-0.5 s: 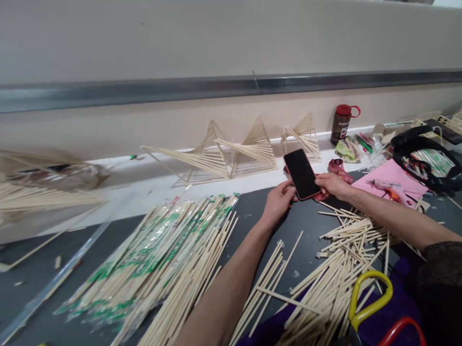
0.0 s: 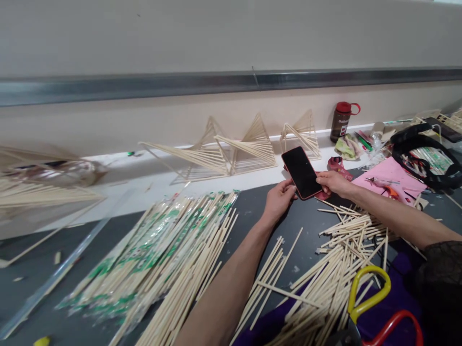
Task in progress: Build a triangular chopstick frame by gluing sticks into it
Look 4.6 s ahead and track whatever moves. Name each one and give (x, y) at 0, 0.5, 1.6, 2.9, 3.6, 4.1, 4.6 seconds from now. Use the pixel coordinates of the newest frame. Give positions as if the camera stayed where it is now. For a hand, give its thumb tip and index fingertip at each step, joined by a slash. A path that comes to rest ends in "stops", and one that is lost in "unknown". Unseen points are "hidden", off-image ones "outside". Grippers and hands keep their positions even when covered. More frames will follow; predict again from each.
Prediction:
black smartphone in a red case: (301, 173) (293, 165) (285, 173) (301, 170) (305, 171) stops
left hand: (298, 187)/(296, 180) (291, 185)/(287, 173) (276, 179)/(278, 182) (296, 190)/(293, 182) (286, 173)/(286, 170) unknown
right hand: (315, 182)/(320, 185) (307, 177)/(310, 180) (298, 187)/(300, 189) (330, 171)/(327, 167) (352, 153)/(358, 167) unknown

